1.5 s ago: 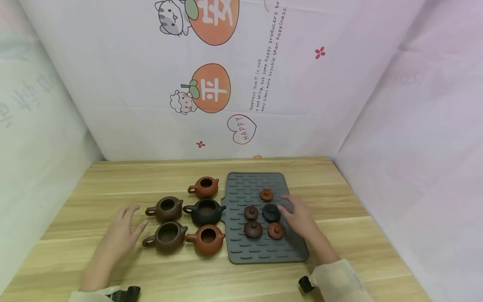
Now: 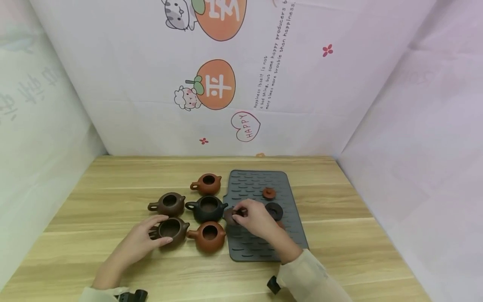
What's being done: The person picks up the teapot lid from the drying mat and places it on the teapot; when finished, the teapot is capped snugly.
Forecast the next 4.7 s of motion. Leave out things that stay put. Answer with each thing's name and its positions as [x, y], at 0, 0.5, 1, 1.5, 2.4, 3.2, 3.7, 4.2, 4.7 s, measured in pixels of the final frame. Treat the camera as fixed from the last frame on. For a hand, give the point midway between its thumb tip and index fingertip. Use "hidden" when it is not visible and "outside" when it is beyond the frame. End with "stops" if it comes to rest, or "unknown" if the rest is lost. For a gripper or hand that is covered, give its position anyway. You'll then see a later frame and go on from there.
large brown teapot lid: [232, 216] [187, 218] [169, 226] [168, 227] hidden [169, 226] stops
large red clay teapot lid: [278, 229] [278, 229] [278, 229] [278, 229] hidden [277, 229] [277, 228] [255, 222] [221, 225]
right hand: [237, 215] [192, 216] [174, 222] [171, 226] [255, 213] [282, 227] [281, 228] [257, 222] [226, 225]

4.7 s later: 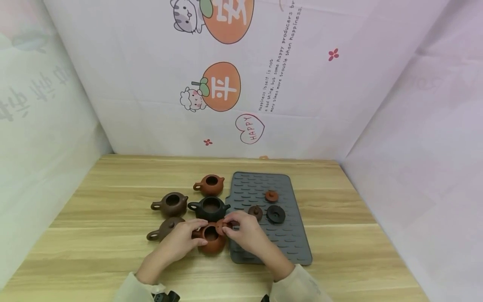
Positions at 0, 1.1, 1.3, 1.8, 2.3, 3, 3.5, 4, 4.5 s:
large red clay teapot lid: [223, 226] [212, 232] stops
small brown teapot lid: [255, 212] [255, 212] [255, 212] [255, 212] [255, 213] [230, 200] [191, 196] [173, 198] [172, 200]
left hand: [213, 232] [213, 231] [207, 221] [173, 198] stops
right hand: [228, 227] [216, 230] [228, 219] [257, 209] [259, 213] [234, 200] [195, 196] [178, 195] [176, 198]

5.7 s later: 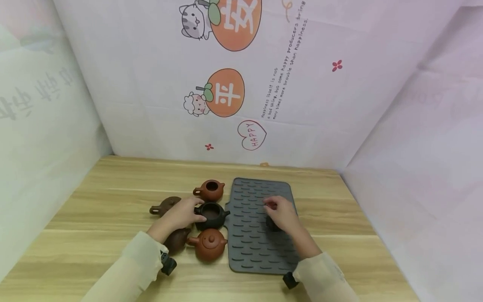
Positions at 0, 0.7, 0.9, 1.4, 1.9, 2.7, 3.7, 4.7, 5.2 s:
black teapot lid: [272, 222] [275, 222] [275, 221] [248, 208] [217, 207] [210, 211] stops
small red clay teapot lid: [272, 203] [272, 203] [272, 203] [272, 203] [272, 203] [272, 203] [272, 203] [269, 202] [237, 185]
left hand: [210, 211] [210, 211] [210, 211] [210, 211] [211, 211] [210, 211] [212, 185] stops
right hand: [268, 205] [281, 221] [280, 220] [253, 208] [222, 207] [215, 210] [271, 201] [272, 200] [241, 184]

